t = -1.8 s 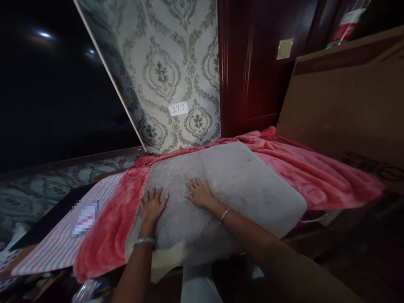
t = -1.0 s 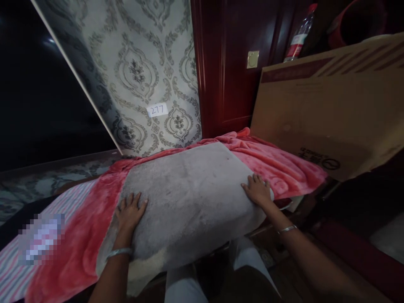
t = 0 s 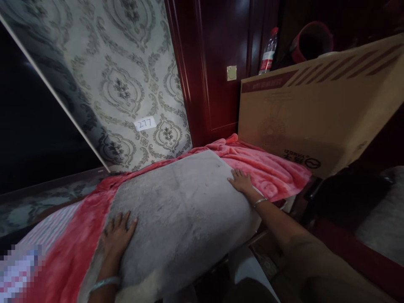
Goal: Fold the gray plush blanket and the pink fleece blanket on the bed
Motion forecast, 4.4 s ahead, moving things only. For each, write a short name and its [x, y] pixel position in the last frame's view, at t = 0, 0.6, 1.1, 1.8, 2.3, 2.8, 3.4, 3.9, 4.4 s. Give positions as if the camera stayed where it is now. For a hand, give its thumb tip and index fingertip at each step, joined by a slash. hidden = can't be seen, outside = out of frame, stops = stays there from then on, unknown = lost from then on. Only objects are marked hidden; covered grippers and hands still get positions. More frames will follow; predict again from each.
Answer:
left hand: [133, 220]/[127, 213] [134, 223]/[128, 215] [172, 207]/[166, 199] [165, 216]/[163, 206] [173, 240]/[171, 222] [154, 234]/[150, 219] [131, 218]/[125, 212] [134, 211]/[129, 205] [134, 211]/[132, 205]
right hand: [229, 179]/[232, 171] [197, 198]/[195, 188] [199, 197]/[196, 189] [203, 194]/[199, 191] [203, 195]/[199, 191] [203, 195]/[199, 192] [202, 195]/[199, 192] [188, 195]/[186, 188] [148, 205]/[151, 196]

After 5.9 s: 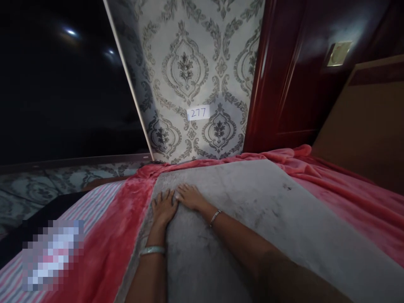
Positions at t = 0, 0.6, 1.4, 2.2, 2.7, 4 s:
left hand: [176, 199]/[173, 191] [168, 195]/[167, 190] [168, 197]/[164, 191] [166, 199]/[161, 192] [165, 202]/[162, 194] [183, 204]/[179, 194]
right hand: [177, 196]/[176, 188] [239, 177]/[241, 172] [240, 169]/[240, 163] [182, 185]/[182, 176] [163, 188]/[161, 183] [251, 234]/[241, 216]

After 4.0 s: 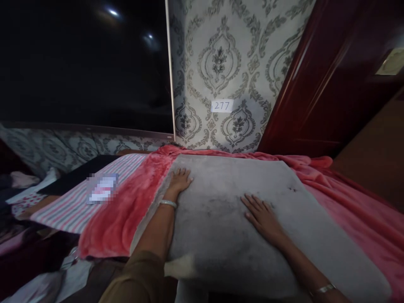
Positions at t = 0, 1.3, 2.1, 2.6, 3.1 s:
gray plush blanket: [239, 215] [239, 215] [239, 215] [229, 214] [231, 214]
left hand: [193, 179]/[191, 172] [177, 210]/[173, 195] [178, 207]/[173, 192] [177, 207]/[171, 195] [174, 206]/[164, 194]
right hand: [246, 214]/[240, 200] [216, 216]/[214, 199] [354, 256]/[356, 245] [359, 259]/[359, 248] [358, 251]/[361, 240]

